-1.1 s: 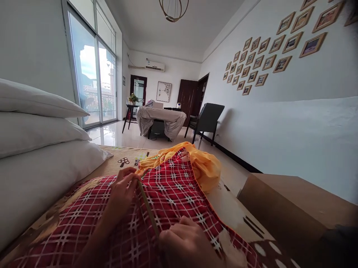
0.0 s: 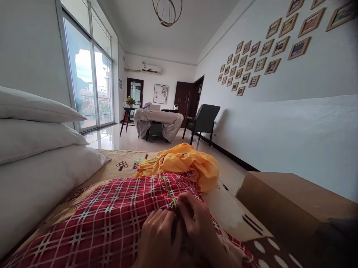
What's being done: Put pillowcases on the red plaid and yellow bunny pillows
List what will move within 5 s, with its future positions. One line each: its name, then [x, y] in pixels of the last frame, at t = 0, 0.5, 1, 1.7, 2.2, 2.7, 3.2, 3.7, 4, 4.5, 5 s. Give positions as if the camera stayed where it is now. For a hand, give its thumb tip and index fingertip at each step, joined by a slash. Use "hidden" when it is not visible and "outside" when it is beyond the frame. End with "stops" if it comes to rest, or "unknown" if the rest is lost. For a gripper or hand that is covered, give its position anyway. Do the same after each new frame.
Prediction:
red plaid pillow: [129, 220] [128, 219] [128, 219] [130, 218] [124, 219] [123, 219] stops
left hand: [176, 221]/[176, 232] [170, 220]/[172, 218] [173, 226]/[177, 226] [183, 251]/[176, 253] [166, 209]/[171, 208] [170, 203]/[176, 210] [158, 191]/[163, 197] [158, 193]/[163, 200] [156, 192]/[162, 198] [157, 192]/[162, 198] [159, 195]/[166, 202]
right hand: [179, 201]/[177, 207] [179, 200]/[177, 206] [181, 201]/[179, 207] [183, 199]/[182, 205] [180, 205]/[178, 209] [175, 205]/[173, 213] [172, 217]/[175, 232] [175, 224]/[169, 230] [177, 235]/[172, 243] [179, 246]/[176, 247] [182, 246]/[182, 255]

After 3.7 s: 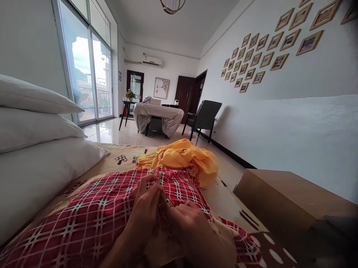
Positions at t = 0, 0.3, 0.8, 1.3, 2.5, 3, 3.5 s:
red plaid pillow: [120, 214] [119, 215] [119, 215] [120, 215] [128, 220] [128, 223] [132, 248]
right hand: [174, 219]/[168, 225] [176, 230]/[171, 237] [177, 240]/[174, 241] [181, 241]/[181, 249] [201, 204]/[200, 199] [224, 215]/[222, 225] [194, 264]/[185, 230]

